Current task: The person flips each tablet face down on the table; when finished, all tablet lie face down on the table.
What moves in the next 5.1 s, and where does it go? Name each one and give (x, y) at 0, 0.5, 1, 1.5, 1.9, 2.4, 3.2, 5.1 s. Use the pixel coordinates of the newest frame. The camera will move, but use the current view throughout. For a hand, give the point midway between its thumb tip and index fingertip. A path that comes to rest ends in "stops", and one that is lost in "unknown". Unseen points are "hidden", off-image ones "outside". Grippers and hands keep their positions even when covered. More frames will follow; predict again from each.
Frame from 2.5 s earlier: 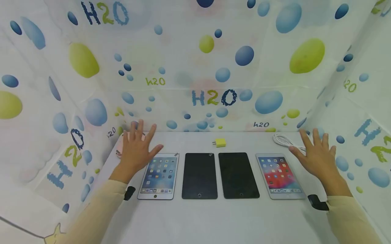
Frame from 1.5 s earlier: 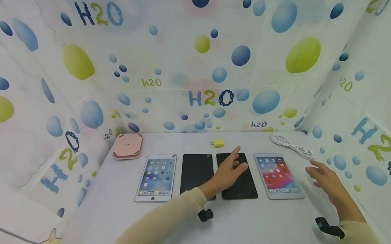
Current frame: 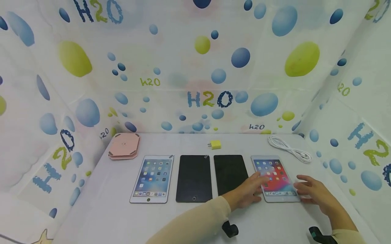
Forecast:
white and gold tablet with red wallpaper: (275, 178) (275, 178) (276, 177) (281, 176) (280, 173) (275, 171) (268, 166) (276, 177)
left hand: (260, 175) (260, 173) (262, 174) (266, 175) (269, 176) (275, 174) (276, 176) (263, 182)
right hand: (290, 179) (289, 179) (290, 177) (294, 174) (291, 170) (283, 168) (272, 175) (286, 182)

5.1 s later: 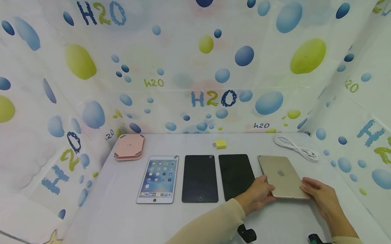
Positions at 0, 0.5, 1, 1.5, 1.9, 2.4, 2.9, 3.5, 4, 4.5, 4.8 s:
left hand: (269, 181) (269, 179) (268, 177) (267, 175) (248, 171) (218, 166) (222, 171) (223, 173) (225, 172) (230, 169) (233, 167)
right hand: (293, 181) (298, 180) (298, 179) (296, 176) (293, 175) (266, 171) (253, 178) (252, 178) (256, 174) (248, 167) (243, 166)

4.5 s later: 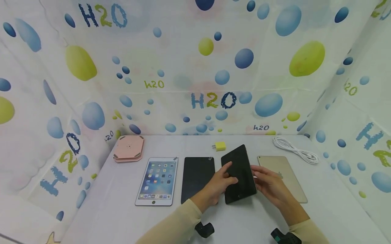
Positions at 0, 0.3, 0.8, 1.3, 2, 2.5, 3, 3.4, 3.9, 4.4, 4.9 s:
left hand: (230, 171) (232, 169) (234, 169) (232, 168) (222, 164) (222, 171) (223, 176) (225, 177) (227, 177) stops
right hand: (247, 169) (242, 168) (235, 167) (230, 168) (240, 174) (247, 177) stops

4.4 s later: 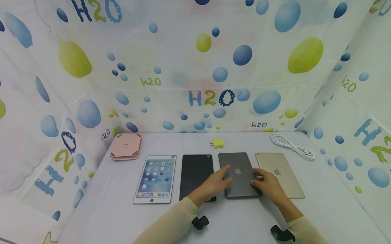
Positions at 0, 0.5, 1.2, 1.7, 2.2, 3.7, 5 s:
black and gray tablet with corner sticker: (197, 177) (197, 177) (197, 177) (197, 177) (197, 177) (198, 175) (191, 171)
left hand: (226, 172) (226, 173) (214, 170) (187, 165) (182, 171) (188, 173) (193, 167)
right hand: (248, 176) (246, 175) (243, 173) (226, 174) (214, 176) (212, 172) (197, 169)

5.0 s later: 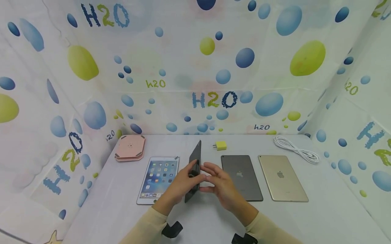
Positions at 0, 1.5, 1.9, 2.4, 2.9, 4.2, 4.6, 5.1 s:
black and gray tablet with corner sticker: (194, 171) (197, 168) (199, 168) (200, 171) (200, 174) (200, 177) stops
left hand: (196, 168) (180, 161) (180, 164) (181, 169) (182, 171) (181, 174) (156, 165) (132, 166)
right hand: (200, 170) (206, 176) (208, 176) (211, 174) (211, 174) (209, 175) (205, 173) (184, 174)

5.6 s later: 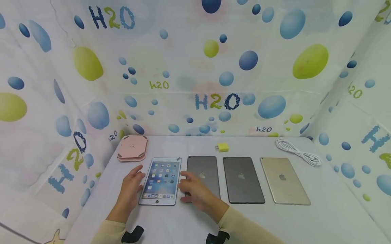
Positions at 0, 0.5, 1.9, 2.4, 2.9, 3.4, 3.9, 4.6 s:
white and gold tablet with blue wallpaper: (161, 181) (161, 180) (157, 175) (156, 172) (153, 170) (153, 166) (155, 168) hidden
left hand: (137, 169) (142, 171) (160, 170) (157, 168) (148, 164) (136, 161) (136, 167) unknown
right hand: (175, 178) (173, 179) (162, 170) (158, 167) (154, 169) (162, 177) (167, 177) unknown

